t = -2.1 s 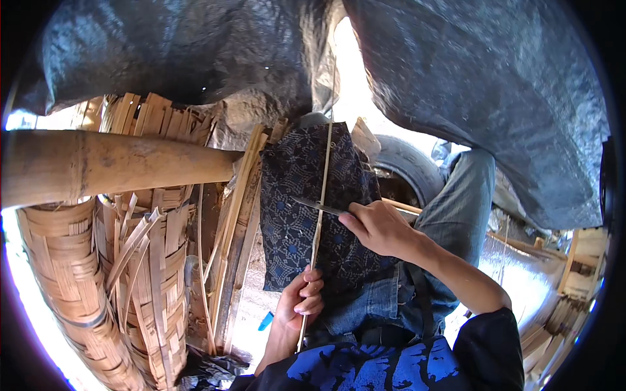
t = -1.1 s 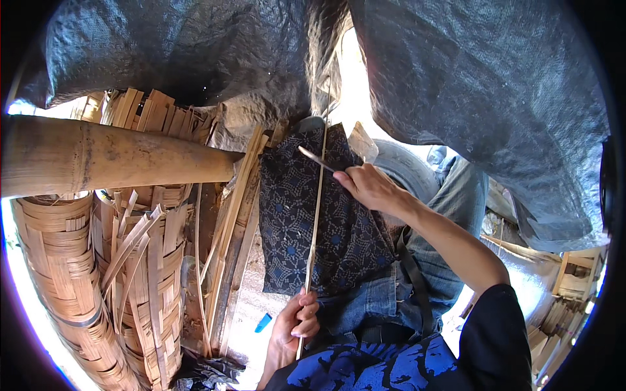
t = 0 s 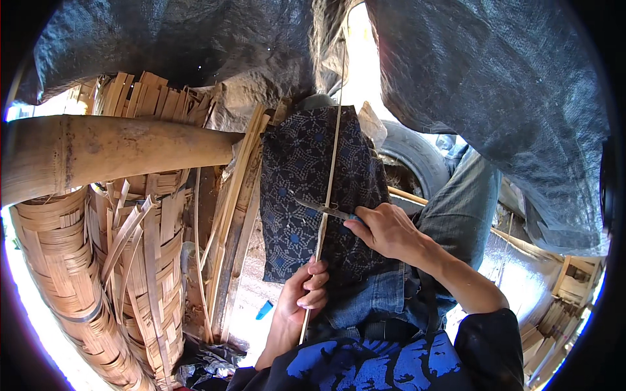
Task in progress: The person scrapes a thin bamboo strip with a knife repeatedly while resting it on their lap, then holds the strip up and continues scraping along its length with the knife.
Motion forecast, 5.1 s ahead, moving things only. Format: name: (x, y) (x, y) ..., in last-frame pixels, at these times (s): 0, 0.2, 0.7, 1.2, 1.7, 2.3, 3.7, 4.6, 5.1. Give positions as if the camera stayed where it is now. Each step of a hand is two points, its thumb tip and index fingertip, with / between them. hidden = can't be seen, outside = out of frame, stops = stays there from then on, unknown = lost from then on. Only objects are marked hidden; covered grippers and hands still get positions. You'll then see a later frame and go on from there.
knife with blue handle: (336, 213) (332, 212) (334, 209) (338, 209) (336, 172) (373, 103) (338, 169) (340, 188) (328, 204)
left hand: (309, 259)/(308, 272) (308, 258)/(306, 272) (310, 260)/(308, 273) (310, 264)/(307, 274) (308, 271)/(305, 284) (295, 301)/(291, 316) (317, 274)/(323, 288) (307, 259)/(314, 277) (307, 260)/(306, 274)
right hand: (347, 224)/(369, 226) (342, 222)/(364, 225) (343, 223)/(365, 227) (351, 220)/(368, 226) (346, 184)/(366, 196) (376, 88)/(384, 111) (346, 179)/(367, 189) (351, 195)/(367, 198) (338, 216)/(363, 220)

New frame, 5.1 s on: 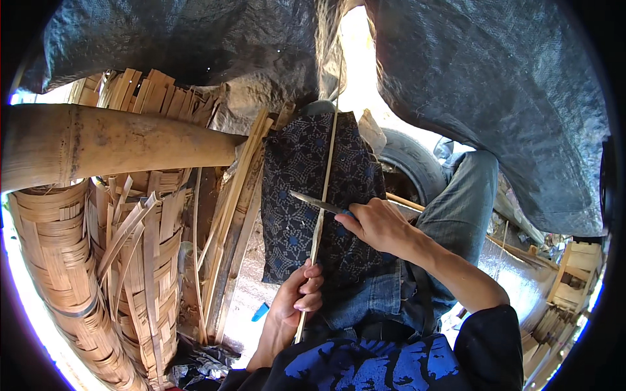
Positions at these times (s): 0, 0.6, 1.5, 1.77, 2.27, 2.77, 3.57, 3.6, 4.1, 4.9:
thin tapered bamboo strip: (323, 203) (321, 208) (342, 204) (343, 206) (343, 204) (340, 207) (343, 199) (341, 198) (330, 194) (324, 200)
knife with blue handle: (330, 207) (334, 136) (345, 215) (347, 211) (346, 169) (348, 215) (365, 99) (368, 93) (340, 204) (332, 204)
left hand: (307, 262)/(306, 275) (299, 287)/(298, 302) (323, 266)/(330, 272) (328, 267)/(334, 270) (324, 265)/(332, 270) (322, 266)/(330, 270) (318, 273)/(327, 279) (318, 273)/(327, 278) (313, 248)/(331, 264) (312, 251)/(327, 269)
right hand: (339, 218)/(363, 223) (344, 148)/(361, 156) (355, 225)/(375, 230) (356, 220)/(376, 229) (361, 180)/(372, 194) (355, 227)/(374, 233) (366, 107)/(375, 125) (370, 95)/(377, 114) (353, 216)/(368, 220) (340, 217)/(363, 217)

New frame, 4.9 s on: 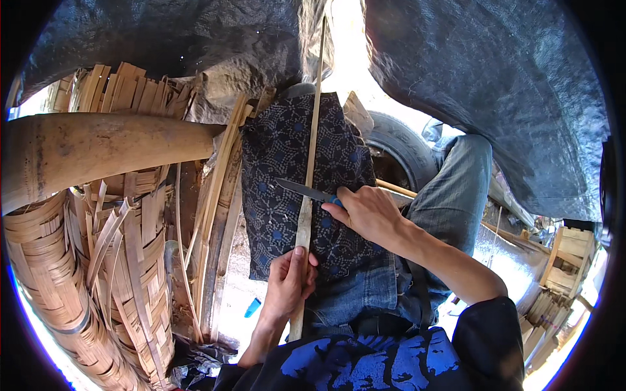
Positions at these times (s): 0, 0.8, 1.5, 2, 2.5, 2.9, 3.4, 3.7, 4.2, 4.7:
knife with blue handle: (318, 195) (326, 143) (323, 155) (330, 116) (334, 167) (326, 180) (320, 174) (320, 137) (331, 172) (330, 101)
left hand: (299, 247)/(316, 264) (294, 248)/(308, 267) (289, 262)/(293, 279) (285, 290)/(288, 309) (298, 236)/(312, 253) (298, 233)/(311, 251) (297, 238)/(310, 256) (306, 247)/(316, 265) (303, 239)/(314, 258) (300, 270)/(310, 289)
right hand: (327, 208)/(351, 207) (343, 156)/(353, 168) (335, 166)/(351, 176) (338, 127)/(352, 139) (349, 176)/(362, 188) (333, 192)/(362, 195) (325, 186)/(354, 188) (324, 148)/(353, 161) (340, 181)/(362, 188) (339, 115)/(357, 130)

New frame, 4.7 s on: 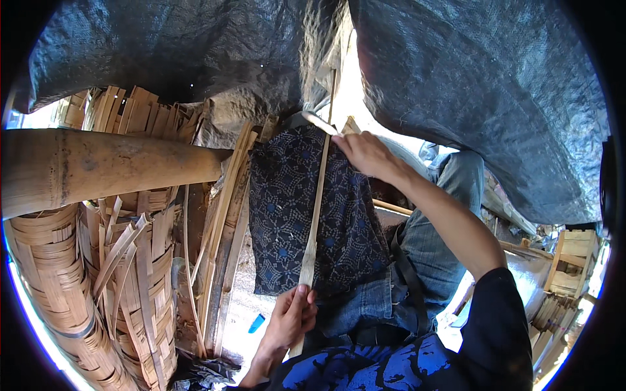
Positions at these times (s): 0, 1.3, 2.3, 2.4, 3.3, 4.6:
thin tapered bamboo strip: (316, 217) (319, 216) (321, 211) (321, 213) (321, 201) (325, 199)
knife with blue handle: (329, 128) (347, 122) (337, 183) (338, 156) (342, 150) (343, 165)
left hand: (302, 284)/(312, 301) (299, 284)/(298, 298) (308, 271)/(317, 289) (309, 274)/(317, 292) (303, 265)/(309, 285) (313, 265)/(320, 284)
right hand: (337, 141)/(354, 154) (354, 119)/(367, 137) (347, 194)/(363, 196) (347, 167)/(363, 182) (354, 146)/(364, 172) (360, 160)/(370, 180)

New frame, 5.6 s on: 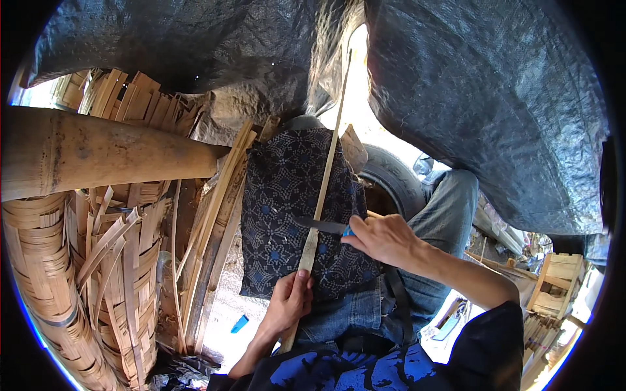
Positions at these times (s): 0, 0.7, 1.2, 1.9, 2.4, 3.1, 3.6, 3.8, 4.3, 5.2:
thin tapered bamboo strip: (320, 207) (319, 206) (321, 211) (319, 208) (321, 208) (323, 212) (323, 213) (324, 210) (319, 206) (303, 218)
knife with blue handle: (333, 228) (329, 222) (331, 206) (330, 216) (326, 224) (337, 188) (327, 210) (323, 226) (323, 230) (309, 221)
left hand: (304, 269)/(310, 289) (305, 269)/(311, 290) (306, 271)/(312, 291) (305, 271)/(311, 291) (306, 270)/(311, 290) (307, 273)/(312, 291) (309, 276)/(313, 292) (307, 273)/(315, 292) (290, 262)/(309, 283) (293, 268)/(300, 292)
right hand: (343, 240)/(361, 229) (339, 232)/(361, 227) (338, 222)/(360, 220) (338, 222)/(362, 223) (335, 237)/(358, 234) (342, 205)/(362, 213) (335, 223)/(357, 226) (334, 238)/(355, 243) (334, 243)/(354, 245) (318, 232)/(343, 239)

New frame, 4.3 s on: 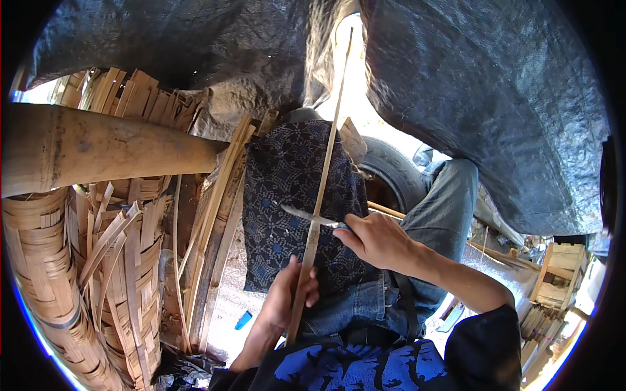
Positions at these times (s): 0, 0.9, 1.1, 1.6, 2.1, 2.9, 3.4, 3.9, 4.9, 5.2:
thin tapered bamboo strip: (320, 198) (304, 210) (308, 213) (307, 207) (303, 211) (305, 217) (311, 204) (313, 212) (310, 211) (309, 215)
knife with blue handle: (325, 222) (310, 214) (318, 176) (314, 215) (310, 216) (352, 115) (316, 212) (326, 182) (319, 205) (314, 196)
left hand: (293, 256)/(312, 276) (296, 261)/(303, 285) (297, 271)/(304, 293) (296, 260)/(304, 285) (291, 262)/(300, 287) (286, 289)/(290, 314) (302, 261)/(302, 279) (306, 272)/(301, 288) (282, 274)/(281, 295) (286, 275)/(283, 294)
right hand: (336, 235)/(356, 237) (320, 224)/(345, 231) (325, 188)/(347, 198) (328, 231)/(350, 229) (322, 230)/(345, 231) (353, 113)/(357, 133) (324, 223)/(348, 229) (330, 194)/(350, 207) (332, 210)/(346, 215) (324, 206)/(344, 214)

